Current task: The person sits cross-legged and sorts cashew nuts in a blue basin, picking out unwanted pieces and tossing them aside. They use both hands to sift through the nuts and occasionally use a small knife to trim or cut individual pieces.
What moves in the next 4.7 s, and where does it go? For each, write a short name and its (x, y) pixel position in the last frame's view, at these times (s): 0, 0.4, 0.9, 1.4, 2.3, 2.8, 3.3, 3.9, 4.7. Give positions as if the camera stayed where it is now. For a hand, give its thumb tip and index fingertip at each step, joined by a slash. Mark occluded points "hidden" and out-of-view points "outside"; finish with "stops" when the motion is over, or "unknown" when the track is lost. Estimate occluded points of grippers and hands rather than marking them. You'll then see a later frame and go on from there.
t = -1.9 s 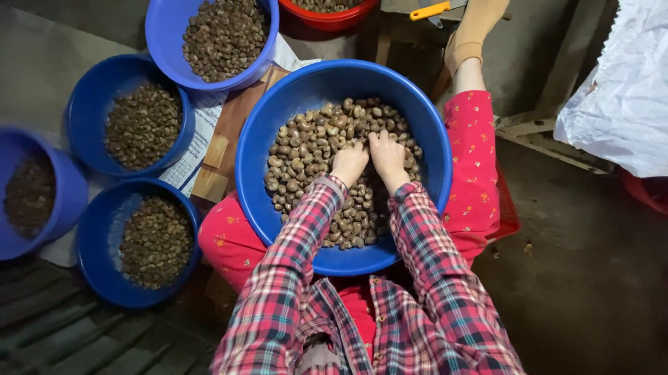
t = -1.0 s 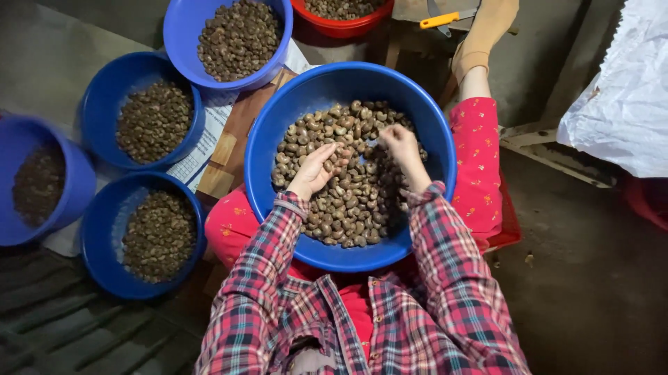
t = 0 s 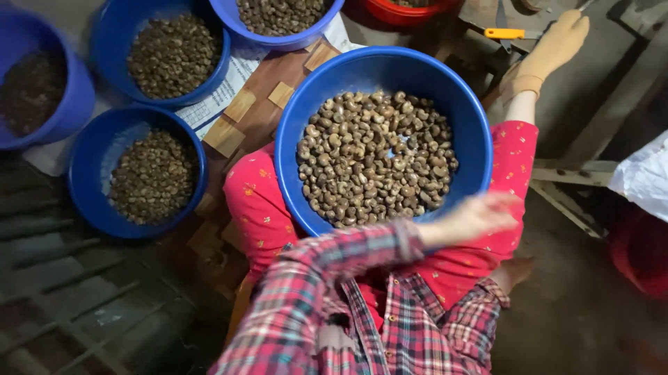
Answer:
left hand: (513, 225)/(517, 197) (319, 142)/(327, 122) (342, 111)/(348, 106) (368, 141)/(370, 128) (379, 123)/(383, 119) (354, 147)/(363, 146) (369, 186)/(377, 182) (329, 124)/(333, 109) (343, 136)/(349, 127)
right hand: (560, 252)/(558, 255) (457, 160)/(451, 148) (414, 150)/(413, 147) (415, 108)/(413, 119) (398, 127)/(394, 118) (403, 165)/(398, 162) (406, 139)/(413, 131) (360, 121)/(353, 112) (384, 119)/(378, 116)

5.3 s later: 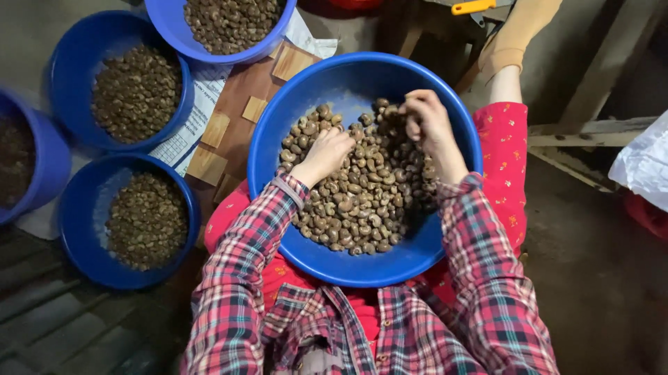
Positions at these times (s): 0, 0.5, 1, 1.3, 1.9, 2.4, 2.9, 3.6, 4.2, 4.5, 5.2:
left hand: (349, 150)/(351, 146) (334, 135)/(343, 118) (348, 151)/(348, 149) (342, 114)/(347, 112) (332, 122)/(335, 119) (363, 154)/(352, 148) (336, 107)/(339, 108) (361, 126)/(361, 124) (364, 132)/(360, 127) (359, 134)/(357, 135) (353, 129)/(354, 121)
right hand: (409, 101)/(412, 95) (375, 163)/(370, 162) (383, 146)/(388, 146) (390, 144)/(392, 132) (395, 151)/(392, 133) (410, 130)/(410, 127) (377, 167)/(374, 164) (413, 131)/(408, 126) (380, 160)/(379, 158) (393, 168)/(393, 168) (402, 128)/(403, 125)

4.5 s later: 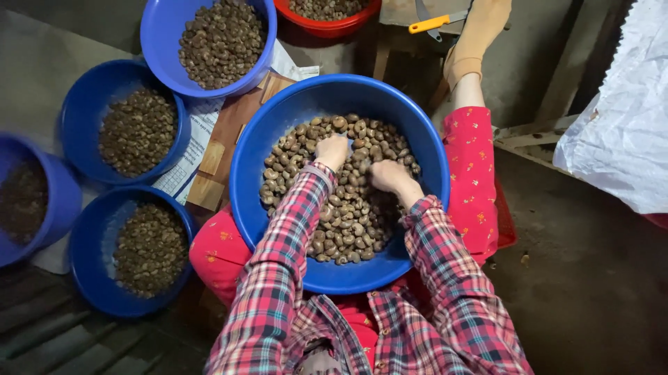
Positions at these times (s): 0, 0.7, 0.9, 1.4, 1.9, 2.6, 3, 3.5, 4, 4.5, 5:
handful of cashew nuts: hidden hidden hidden (384, 150) (382, 153) (379, 158) (376, 188) (543, 257) hidden hidden hidden
left hand: (343, 148)/(342, 149) (335, 143)/(335, 136) (336, 142)/(338, 141) (336, 138)/(339, 135) (332, 138)/(332, 136) (316, 148)/(330, 145) (369, 184)/(370, 177) (496, 282)/(508, 256) (277, 171)/(266, 148) (301, 170)/(293, 159) (308, 161)/(311, 158)
right hand: (377, 179)/(378, 178) (384, 139)/(384, 136) (377, 143)/(379, 140) (380, 133)/(384, 139) (353, 165)/(353, 159) (398, 132)/(369, 132) (400, 169)/(380, 159) (582, 268)/(568, 247) (541, 222)/(541, 217) (394, 139)/(393, 135) (401, 160)/(396, 151)

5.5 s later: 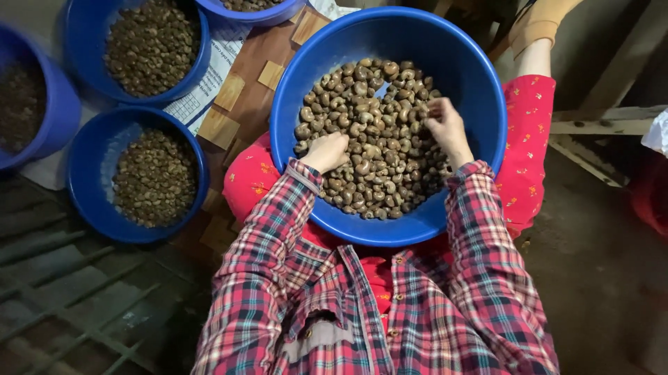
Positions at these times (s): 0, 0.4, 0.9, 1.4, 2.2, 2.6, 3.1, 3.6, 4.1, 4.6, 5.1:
handful of cashew nuts: hidden hidden hidden hidden hidden hidden (411, 133) (405, 133) (399, 133) (414, 121) (396, 132)
left hand: (346, 157)/(342, 149) (345, 123)/(333, 120) (323, 102)/(328, 100) (324, 93)/(334, 103) (333, 101)/(328, 90) (345, 129)/(352, 126) (364, 146)/(361, 146) (414, 145)/(408, 127) (327, 108)/(329, 93) (337, 96)/(340, 90) (352, 114)/(359, 108)
right hand: (427, 122)/(428, 105) (361, 152)/(359, 150) (390, 133)/(395, 125) (356, 161)/(348, 156) (375, 125)/(379, 121) (384, 129)/(387, 112) (409, 109)/(407, 108) (409, 101)/(381, 112) (403, 113)/(396, 115) (423, 99)/(417, 101) (395, 111)/(391, 107)

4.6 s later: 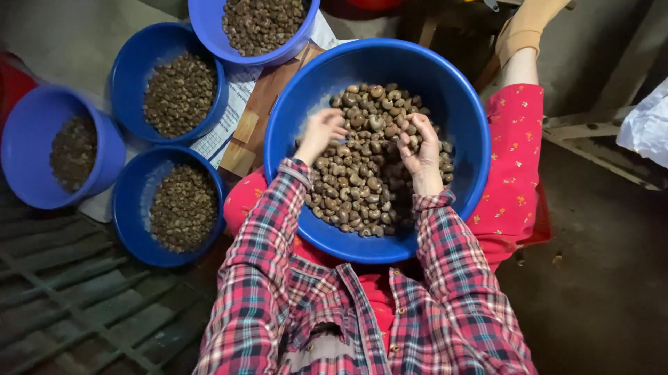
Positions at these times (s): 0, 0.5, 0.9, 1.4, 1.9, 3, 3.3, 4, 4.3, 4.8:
handful of cashew nuts: (411, 135) (394, 147) (395, 144) (396, 140) (418, 132) (388, 149) (393, 149) (553, 177) (566, 248) hidden
left hand: (337, 116)/(340, 111) (354, 132)/(361, 126) (332, 118)/(331, 119) (360, 115)/(354, 114) (353, 131)/(355, 131) (368, 129)/(365, 125) (376, 116)/(375, 112) (360, 140)/(361, 130) (354, 121)/(368, 101) (327, 139)/(329, 130)
right hand: (417, 114)/(412, 116) (391, 127)/(387, 123) (400, 147)/(400, 136) (395, 118)/(392, 120) (430, 108)/(420, 114) (382, 131)/(384, 129) (388, 130)/(386, 127) (578, 166)/(574, 154) (583, 235)/(589, 224) (382, 127)/(374, 119)

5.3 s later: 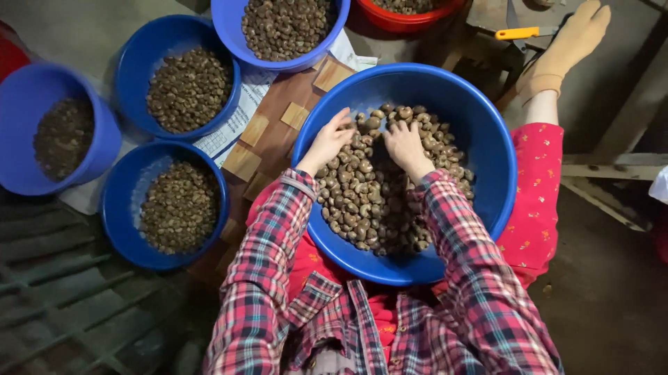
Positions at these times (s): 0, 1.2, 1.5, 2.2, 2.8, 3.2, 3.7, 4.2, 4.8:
left hand: (350, 132)/(346, 108) (344, 154)/(350, 146) (337, 146)/(343, 134) (334, 144)/(342, 131) (336, 148)/(340, 141) (365, 138)/(362, 131) (355, 135)/(352, 103) (350, 158)/(348, 138) (347, 121)/(347, 113)
right hand: (389, 137)/(389, 135) (385, 131)/(383, 128) (372, 128)/(363, 122) (368, 143)/(363, 139) (363, 140)/(351, 131) (403, 123)/(404, 119) (374, 150)/(370, 145) (370, 151)/(368, 148) (400, 119)/(399, 128)

